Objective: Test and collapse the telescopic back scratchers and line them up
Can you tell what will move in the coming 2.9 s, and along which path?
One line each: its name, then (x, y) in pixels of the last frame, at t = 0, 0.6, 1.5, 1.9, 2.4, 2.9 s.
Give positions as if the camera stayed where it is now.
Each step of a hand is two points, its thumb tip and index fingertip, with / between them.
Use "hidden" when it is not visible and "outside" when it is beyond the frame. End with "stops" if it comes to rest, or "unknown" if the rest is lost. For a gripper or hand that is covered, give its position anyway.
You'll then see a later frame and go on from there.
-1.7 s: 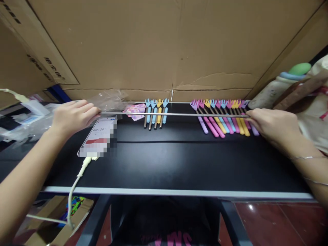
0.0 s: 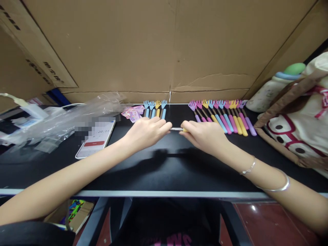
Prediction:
yellow telescopic back scratcher: (177, 128) (177, 134) (177, 143) stops
left hand: (167, 127)/(161, 130) (154, 137)/(159, 131) (151, 147)/(154, 138) (151, 146)/(153, 138) (152, 145)/(153, 138) (152, 149)/(152, 139)
right hand: (181, 130)/(186, 131) (192, 137)/(193, 135) (193, 144)/(194, 142) stops

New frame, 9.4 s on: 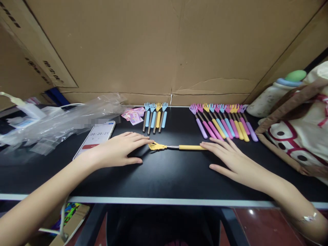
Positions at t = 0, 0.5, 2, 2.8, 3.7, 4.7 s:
left hand: (141, 159)/(152, 142) (154, 155)/(162, 144) (152, 153)/(159, 145) (152, 153)/(159, 145) (153, 157)/(160, 145) (152, 156)/(160, 145)
right hand: (210, 165)/(200, 147) (203, 154)/(194, 142) (198, 150)/(191, 145) (199, 152)/(193, 146) stops

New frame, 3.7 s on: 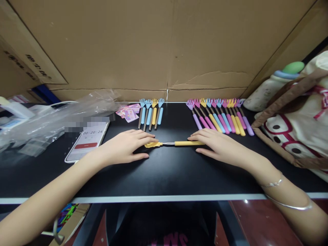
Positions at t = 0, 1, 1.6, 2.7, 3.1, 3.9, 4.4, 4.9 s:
left hand: (148, 154)/(156, 142) (148, 153)/(156, 141) (149, 152)/(156, 142) (148, 152)/(156, 142) (148, 152)/(156, 143) (148, 152)/(156, 142) (148, 147)/(155, 140) (144, 135)/(155, 125)
right hand: (196, 149)/(190, 141) (196, 148)/(190, 142) (196, 148)/(190, 143) (196, 149)/(190, 143) (196, 149)/(191, 142) (196, 148)/(190, 142) (195, 142)/(190, 140) (191, 146)/(185, 138)

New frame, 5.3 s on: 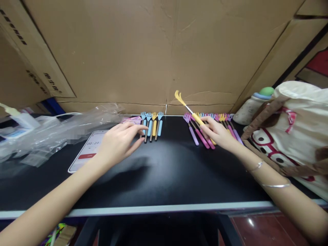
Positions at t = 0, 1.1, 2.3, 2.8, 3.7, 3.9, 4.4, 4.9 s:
yellow telescopic back scratcher: (194, 115) (185, 129) stops
blue scratcher claw with metal rod: (158, 126) (158, 126) (160, 128) (175, 150) (163, 154) (157, 154) (156, 157) (152, 152)
blue scratcher handle sleeve: (160, 128) (160, 128) (163, 133) (181, 158) (178, 156) (182, 155) (188, 153) (191, 136)
left hand: (141, 137)/(144, 130) (143, 146)/(146, 145) (144, 148)/(147, 148) (144, 150)/(147, 149) (158, 160)/(163, 155) (156, 156)/(160, 154) (159, 160)/(159, 155) (151, 152)/(152, 150)
right hand: (200, 125)/(196, 124) (186, 135)/(184, 131) (161, 128)/(161, 128) (174, 152)/(176, 150) (178, 161)/(174, 161) (181, 156)/(177, 157) (186, 153)/(182, 152) (188, 138)/(183, 136)

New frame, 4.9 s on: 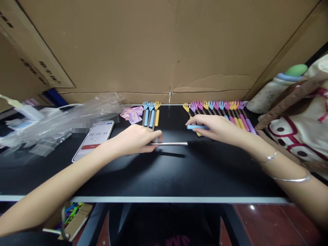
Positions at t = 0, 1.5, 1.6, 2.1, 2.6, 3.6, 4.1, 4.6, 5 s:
blue scratcher claw with metal rod: (155, 143) (152, 130) (152, 130) (152, 129) (152, 130) (154, 132) stops
blue scratcher handle sleeve: (197, 127) (194, 133) (194, 133) (194, 132) (194, 133) (195, 141) (195, 134) (195, 135) (195, 140)
left hand: (154, 144)/(155, 142) (155, 132)/(156, 129) (155, 132)/(156, 129) (155, 132)/(156, 128) (155, 132)/(157, 129) (158, 135)/(163, 130) (157, 134)/(161, 132) (159, 135)/(163, 132) (160, 135)/(164, 131)
right hand: (194, 129)/(188, 126) (189, 134)/(184, 131) (190, 134)/(185, 130) (190, 133)/(185, 130) (189, 133)/(184, 130) (189, 138)/(185, 140) (189, 135)/(183, 133) (188, 136)/(184, 134) (187, 137)/(184, 140)

